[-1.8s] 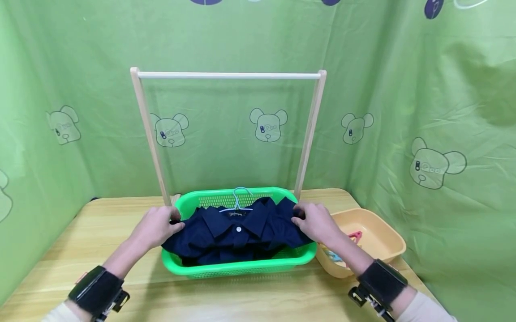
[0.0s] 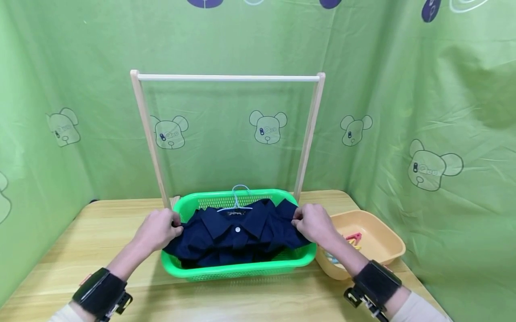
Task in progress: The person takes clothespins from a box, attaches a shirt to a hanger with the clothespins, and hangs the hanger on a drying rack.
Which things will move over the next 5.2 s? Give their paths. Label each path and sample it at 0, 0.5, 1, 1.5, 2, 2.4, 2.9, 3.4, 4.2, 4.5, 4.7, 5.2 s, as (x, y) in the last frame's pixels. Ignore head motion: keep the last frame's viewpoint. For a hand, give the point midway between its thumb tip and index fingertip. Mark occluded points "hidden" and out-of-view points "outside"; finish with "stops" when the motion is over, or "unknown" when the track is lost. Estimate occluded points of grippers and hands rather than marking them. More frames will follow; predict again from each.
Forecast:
navy shirt on a light blue hanger: (238, 234) (239, 232) (239, 229) (238, 228) stops
left hand: (195, 228) (193, 221) (193, 213) (191, 208) (191, 210) (189, 211) (187, 206) (190, 210) (186, 206) stops
right hand: (305, 221) (306, 217) (308, 212) (309, 208) (312, 206) (313, 203) (314, 202) (316, 203) (315, 201) stops

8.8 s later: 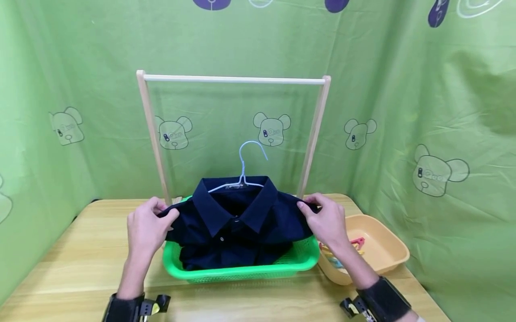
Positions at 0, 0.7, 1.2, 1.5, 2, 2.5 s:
right hand: (313, 201) (317, 198) (322, 193) (330, 193) (337, 200) (335, 211)

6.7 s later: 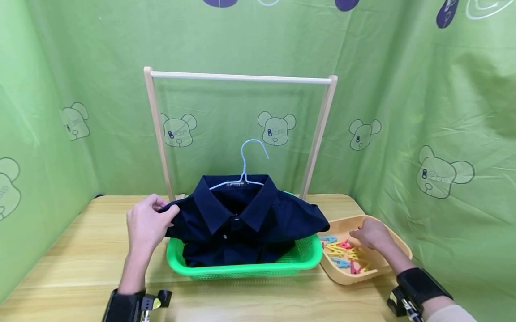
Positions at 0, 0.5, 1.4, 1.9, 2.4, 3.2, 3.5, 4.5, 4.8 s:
red clothespin: (357, 237) (355, 236) (352, 231) (349, 227) (342, 221) (337, 204) (333, 198) (316, 175) (309, 172)
right hand: (367, 236) (363, 232) (361, 224) (358, 222) (353, 216) (346, 199) (343, 193) (327, 169) (319, 166)

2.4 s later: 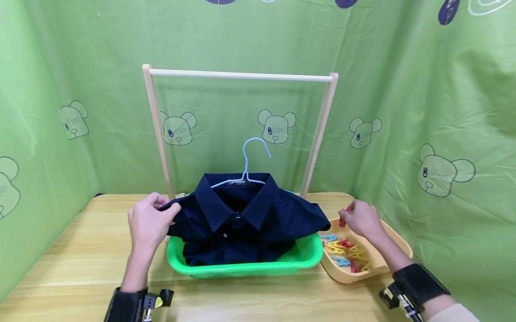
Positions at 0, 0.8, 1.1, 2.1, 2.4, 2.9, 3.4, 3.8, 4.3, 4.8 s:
red clothespin: (343, 219) (337, 203) (333, 196) (317, 174) (310, 171) (294, 169) (277, 170) (263, 172) (246, 176) (231, 181)
right hand: (353, 214) (347, 197) (343, 191) (327, 168) (320, 164) (304, 164) (286, 166) (272, 167) (255, 173) (239, 178)

